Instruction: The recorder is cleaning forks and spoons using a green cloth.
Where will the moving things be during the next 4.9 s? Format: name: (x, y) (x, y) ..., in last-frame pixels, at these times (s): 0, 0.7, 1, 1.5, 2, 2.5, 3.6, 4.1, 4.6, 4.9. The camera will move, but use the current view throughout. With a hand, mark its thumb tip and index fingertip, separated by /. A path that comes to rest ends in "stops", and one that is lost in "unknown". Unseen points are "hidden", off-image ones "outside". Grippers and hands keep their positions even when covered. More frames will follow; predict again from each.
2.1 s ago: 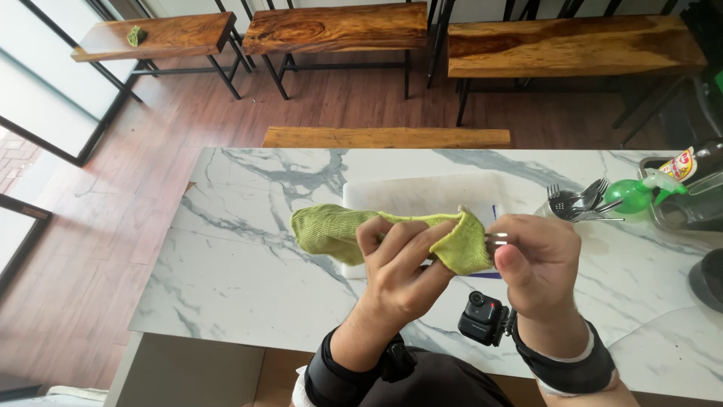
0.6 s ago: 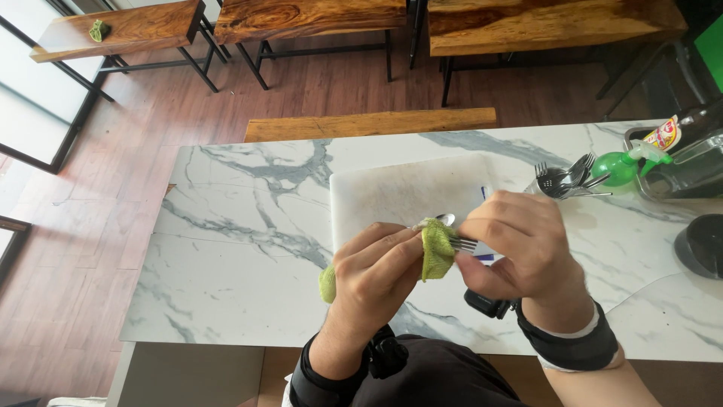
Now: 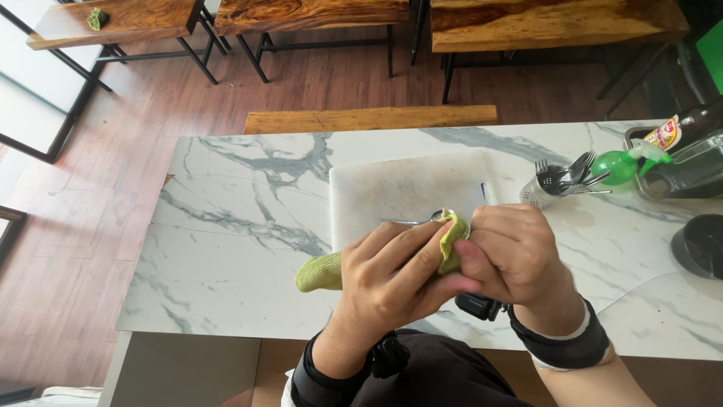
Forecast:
green cloth: (445, 244) (457, 246) (446, 243) (438, 267) (435, 270) (428, 254) (424, 245) (424, 228) (431, 258) (440, 271)
metal fork: (467, 234) (474, 240) (463, 240) (464, 256) (453, 253) (445, 235) (436, 216) (443, 214) (449, 237) (457, 245)
left hand: (476, 279)/(452, 223) (462, 257)/(457, 218) (438, 248)/(438, 230) (463, 273)/(444, 250) (448, 261)/(438, 246) (438, 237)/(433, 226) (427, 221)/(425, 213) (444, 236)/(427, 207) (451, 251)/(434, 235) (465, 265)/(449, 250)
right hand: (453, 242)/(478, 250) (488, 227)/(504, 253) (480, 221)/(499, 248) (468, 252)/(493, 265) (451, 246)/(479, 260) (451, 220)/(468, 238) (449, 203)/(461, 220) (461, 190)/(478, 222) (463, 216)/(463, 221) (469, 234)/(471, 237)

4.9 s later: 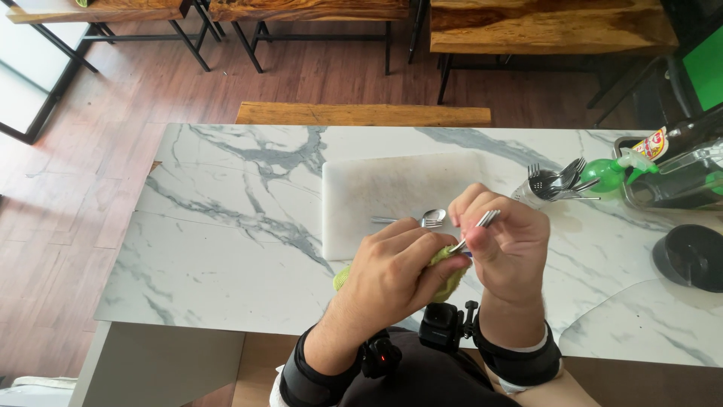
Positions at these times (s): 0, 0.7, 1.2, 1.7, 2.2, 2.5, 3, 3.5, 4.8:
green cloth: (442, 270) (445, 252) (440, 262) (360, 253) (311, 252) (295, 247) (275, 245) (273, 247) (291, 252)
metal fork: (460, 244) (458, 247) (458, 260) (382, 253) (332, 254) (317, 250) (295, 243) (307, 250) (313, 251)
left hand: (467, 265)/(452, 249) (457, 260)/(445, 236) (464, 279)/(450, 245) (367, 260)/(358, 252) (319, 261)/(313, 246) (302, 256)/(298, 240) (289, 259)/(287, 230) (291, 263)/(291, 224) (299, 259)/(297, 243)
right hand: (474, 234)/(473, 237) (499, 229)/(482, 242) (498, 244)/(480, 258) (421, 238)/(410, 255) (366, 243)/(364, 255) (347, 245)/(350, 252) (304, 268)/(328, 237) (321, 279)/(348, 252) (330, 280)/(355, 248)

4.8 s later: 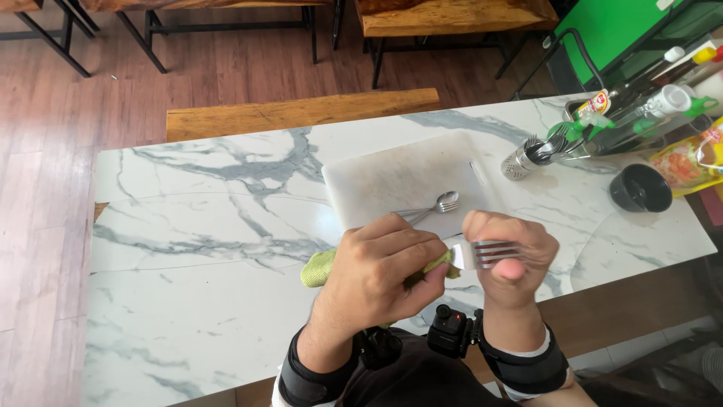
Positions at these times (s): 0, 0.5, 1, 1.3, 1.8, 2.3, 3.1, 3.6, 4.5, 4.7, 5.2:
green cloth: (432, 265) (435, 258) (322, 253) (318, 257) (401, 253) (354, 238) (333, 223) (412, 238) (405, 224) stops
metal fork: (454, 257) (462, 250) (458, 256) (462, 248) (486, 239) (441, 227) (388, 236) (455, 246) (432, 237) stops
left hand: (441, 269)/(442, 253) (437, 262)/(436, 248) (443, 264)/(445, 246) (439, 260)/(437, 246) (427, 254)/(416, 241) (388, 237)/(373, 209) (343, 205)/(329, 187) (426, 249)/(409, 210) (415, 245)/(407, 192) (416, 240)/(404, 193) (414, 237)/(404, 197)
right hand: (512, 279)/(478, 243) (530, 265)/(497, 240) (522, 271)/(493, 249) (552, 260)/(515, 242) (629, 239)/(555, 231) (540, 247)/(514, 231) (421, 267)/(415, 256) (440, 247)/(442, 236) (438, 248)/(437, 248) (435, 245)/(433, 254) (429, 247)/(426, 249)

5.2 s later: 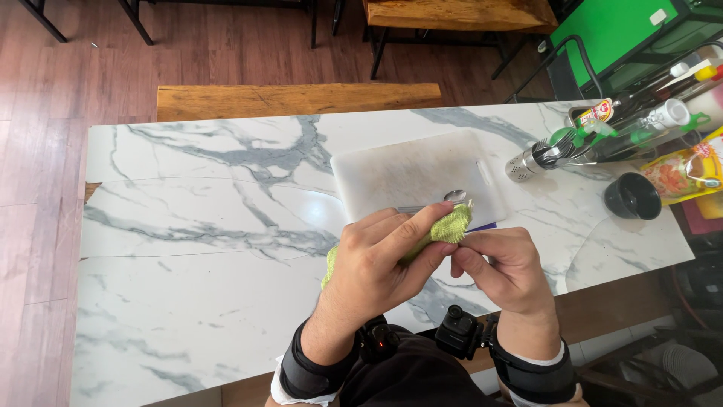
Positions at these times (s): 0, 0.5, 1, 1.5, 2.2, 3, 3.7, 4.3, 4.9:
green cloth: (442, 228) (439, 226) (435, 227) (427, 231) (457, 228) (458, 222) (464, 235) (456, 270) (466, 284)
metal fork: (460, 243) (455, 244) (450, 245) (445, 246) (454, 232) (446, 224) (449, 237) (440, 268) (451, 280)
left hand: (449, 244)/(447, 203) (446, 243)/(443, 202) (447, 242)/(441, 201) (421, 234)/(428, 215) (448, 248)/(459, 212) (449, 242)/(463, 221) (460, 255)/(466, 235) (467, 294)/(470, 266) (479, 311)/(466, 255)
right hand: (456, 253)/(450, 254) (455, 251)/(445, 257) (452, 250)/(441, 251) (451, 260)/(435, 252) (455, 252)/(444, 265) (453, 250)/(440, 261) (458, 260)/(441, 275) (454, 286)/(429, 274) (467, 297)/(451, 302)

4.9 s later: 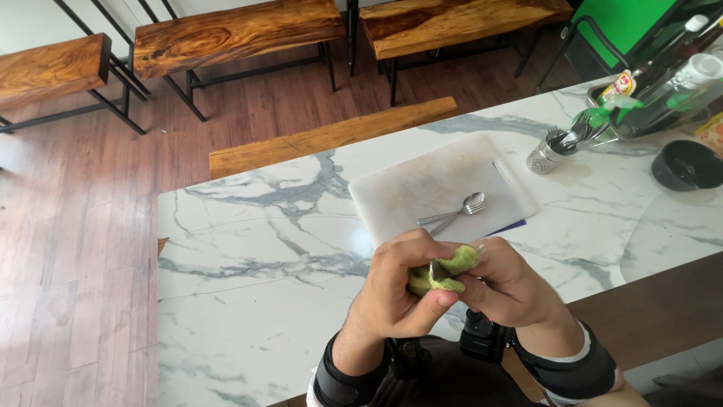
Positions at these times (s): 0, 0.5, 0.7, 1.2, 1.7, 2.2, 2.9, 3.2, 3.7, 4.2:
green cloth: (442, 271) (439, 277) (435, 281) (435, 276) (442, 271) (442, 269) (443, 264) (445, 260) (451, 254) (454, 252)
metal fork: (437, 271) (432, 273) (428, 275) (426, 269) (434, 264) (437, 261) (442, 255) (444, 250) (449, 241) (451, 239)
left hand: (457, 294)/(439, 246) (460, 302)/(442, 258) (459, 303)/(441, 265) (458, 292)/(442, 260) (464, 285)/(459, 260) (464, 280)/(460, 255) (465, 272)/(462, 246) (463, 271)/(460, 237) (471, 262)/(468, 230) (474, 260)/(469, 233)
right hand: (457, 285)/(451, 294) (456, 288)/(444, 298) (459, 293)/(444, 303) (455, 289)/(455, 308) (458, 284)/(457, 304) (459, 281)/(460, 304) (457, 275)/(450, 292) (454, 270)/(445, 291) (457, 266)/(446, 285) (457, 264)/(447, 285)

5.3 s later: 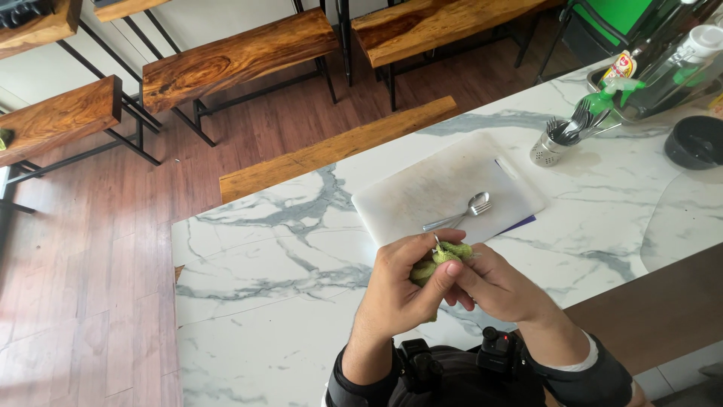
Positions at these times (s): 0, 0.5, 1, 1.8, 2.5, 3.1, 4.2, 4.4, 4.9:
green cloth: (438, 261) (432, 262) (429, 262) (398, 260) (392, 260) (413, 249) (417, 245) (435, 251) (438, 259)
metal fork: (438, 244) (432, 242) (430, 244) (405, 254) (398, 259) (425, 233) (430, 229) (447, 240) (468, 242)
left hand: (460, 262)/(458, 242) (452, 262)/(452, 246) (449, 263)/(451, 252) (401, 239)/(407, 229) (399, 235)/(401, 223) (427, 242)/(426, 239) (432, 238)/(427, 237) (449, 253)/(447, 246) (452, 261)/(447, 253)
right hand: (455, 266)/(448, 291) (448, 265)/(440, 290) (448, 266)/(440, 290) (423, 286)/(420, 289) (428, 273)/(428, 269) (437, 263)/(428, 255) (449, 248)/(446, 245) (453, 239)/(450, 230) (496, 224)/(496, 214)

